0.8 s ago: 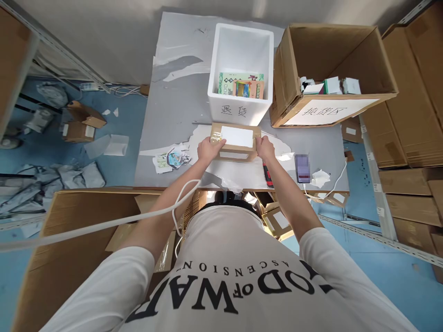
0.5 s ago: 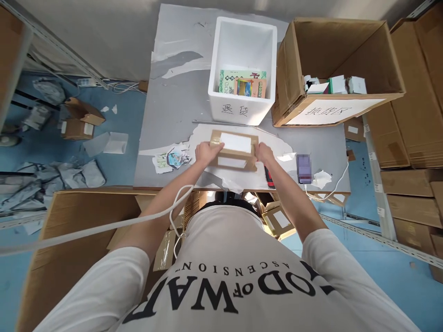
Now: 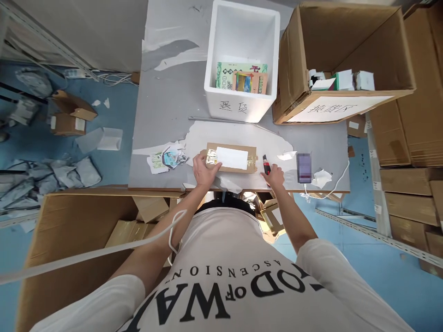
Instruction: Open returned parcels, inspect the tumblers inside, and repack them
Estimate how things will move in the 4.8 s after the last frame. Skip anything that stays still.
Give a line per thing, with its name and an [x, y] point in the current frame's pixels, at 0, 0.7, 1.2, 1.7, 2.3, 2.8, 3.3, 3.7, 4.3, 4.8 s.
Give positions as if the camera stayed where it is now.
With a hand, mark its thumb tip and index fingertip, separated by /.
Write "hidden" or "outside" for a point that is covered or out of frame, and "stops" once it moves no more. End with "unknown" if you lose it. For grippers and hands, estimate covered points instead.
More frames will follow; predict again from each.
small cardboard parcel with white label: [231, 159] [231, 157] [231, 157] [233, 157] [233, 159] [233, 160] [233, 160] [240, 168] [292, 239] [285, 225]
red and black utility knife: [267, 166] [227, 155] [242, 158] [283, 159] [271, 162] [273, 169] stops
bunch of torn label scraps: [167, 158] [167, 158] [167, 158] [167, 158] [167, 158] [167, 157] [172, 161] [206, 169] [247, 195] [274, 212]
left hand: [220, 163]/[210, 157] [224, 177]/[228, 166] [224, 177]/[228, 166] [225, 177]/[229, 165] [227, 177]/[228, 169] [189, 161]/[175, 146] [177, 157]/[175, 158] [213, 163]/[211, 165] unknown
right hand: [263, 171]/[270, 168] [237, 160]/[221, 156] [256, 163]/[240, 159] [295, 171]/[285, 159] [266, 166]/[269, 159] [243, 166]/[252, 154] [243, 166]/[253, 154] [251, 175]/[261, 160] [299, 257]/[302, 254] [292, 254]/[297, 254]

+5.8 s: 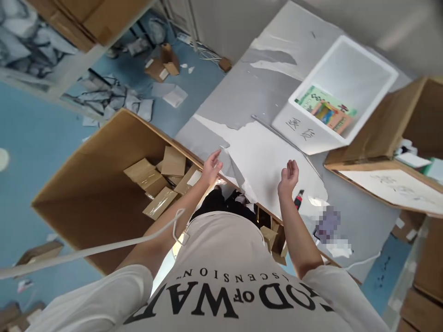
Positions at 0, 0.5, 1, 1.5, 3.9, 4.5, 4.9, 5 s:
larger taped cardboard parcel: hidden [200, 180] [200, 180] [200, 182] [162, 176] [146, 182] [142, 186] [143, 186]
left hand: [222, 163]/[222, 152] [156, 179]/[159, 168] [160, 193]/[157, 194] [181, 190]/[176, 193] [119, 196]/[130, 191] [73, 221]/[94, 209] [52, 238]/[79, 223] [53, 237]/[79, 223]
right hand: [285, 170]/[294, 160] [208, 158]/[216, 143] [165, 166]/[167, 155] [198, 172]/[198, 166] [164, 156]/[166, 163] [142, 161]/[145, 167] [137, 170]/[141, 176] [139, 170]/[142, 177]

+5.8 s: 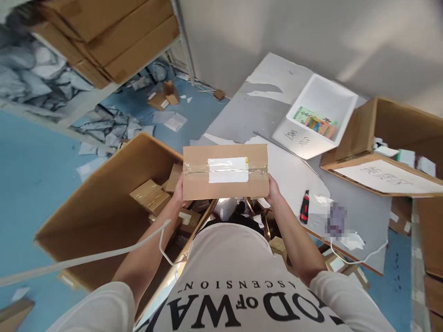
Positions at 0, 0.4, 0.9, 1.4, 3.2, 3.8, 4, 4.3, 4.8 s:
larger taped cardboard parcel: [226, 172] [278, 174] [286, 177] [286, 176] [283, 168] [287, 171] [287, 168] stops
left hand: [184, 171]/[196, 173] [243, 158]/[249, 163] [263, 159]/[262, 162] [262, 158]/[262, 161] [256, 176]/[252, 173] [263, 157]/[253, 165] [265, 154]/[254, 162] [257, 154]/[255, 161] [256, 172]/[253, 170]
right hand: [263, 171]/[257, 175] [314, 187]/[303, 187] [315, 194]/[304, 194] [313, 196]/[304, 194] [294, 198]/[296, 192] [316, 187]/[307, 192] [317, 183]/[305, 188] [321, 189]/[307, 189] [299, 196]/[301, 189]

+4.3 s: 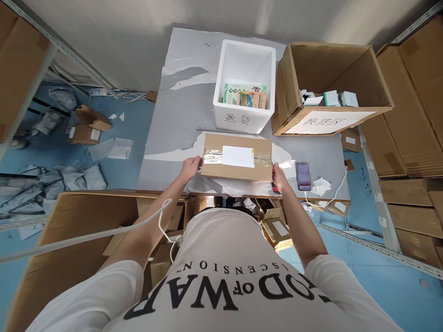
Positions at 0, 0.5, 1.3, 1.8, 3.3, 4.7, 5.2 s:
red and black utility knife: [275, 186] [275, 186] [275, 186] [275, 186] [257, 141] [295, 158] [282, 160]
left hand: [201, 158]/[204, 164] [210, 175]/[209, 173] [202, 154]/[200, 166] [210, 179]/[208, 173] [225, 166]/[225, 156] [230, 168]/[227, 151] [234, 171]/[230, 141]
right hand: [274, 163]/[265, 166] [259, 178]/[260, 169] [269, 159]/[261, 163] [257, 181]/[258, 173] [255, 153]/[248, 137] [298, 164]/[294, 151] [284, 164]/[284, 154]

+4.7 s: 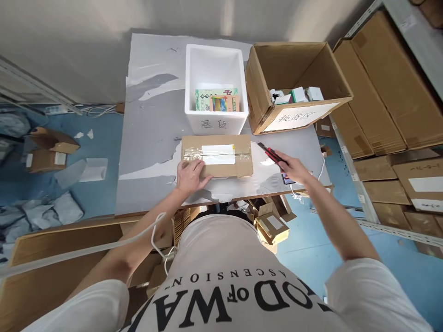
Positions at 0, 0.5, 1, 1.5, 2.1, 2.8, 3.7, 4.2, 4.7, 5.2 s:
red and black utility knife: [274, 157] [264, 159] [268, 172] [262, 174] [258, 160] [241, 141] [239, 203] [257, 170] [248, 148] [258, 172]
larger taped cardboard parcel: [217, 156] [217, 156] [217, 156] [217, 157] [218, 156] [217, 167] [217, 168] [216, 162] [213, 165] [212, 166]
left hand: [212, 177]/[207, 159] [217, 178]/[208, 149] unknown
right hand: [277, 162]/[272, 150] [264, 164]/[263, 153] [272, 176]/[267, 166] [264, 176]/[262, 174] [260, 161]/[260, 162] [244, 139]/[245, 140] [231, 207]/[230, 201] [259, 170]/[258, 172] [247, 148]/[247, 149] [258, 178]/[260, 165]

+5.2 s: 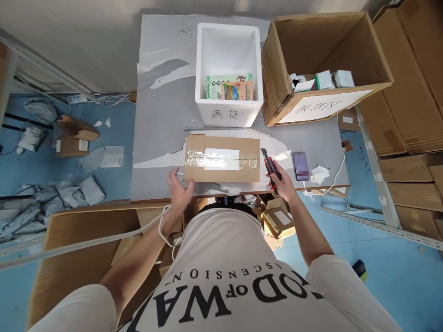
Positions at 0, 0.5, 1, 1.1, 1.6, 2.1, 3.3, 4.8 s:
red and black utility knife: [271, 168] [272, 173] [274, 185] [274, 185] [288, 192] [268, 170] [265, 189] [265, 189]
left hand: [194, 180]/[183, 167] [225, 186]/[216, 155] [223, 188]/[213, 156] unknown
right hand: [270, 173]/[273, 160] [273, 178]/[271, 164] [276, 190]/[274, 176] [276, 192]/[274, 178] [287, 199]/[287, 185] [267, 180]/[271, 171] [234, 141]/[229, 131] [237, 170]/[245, 158]

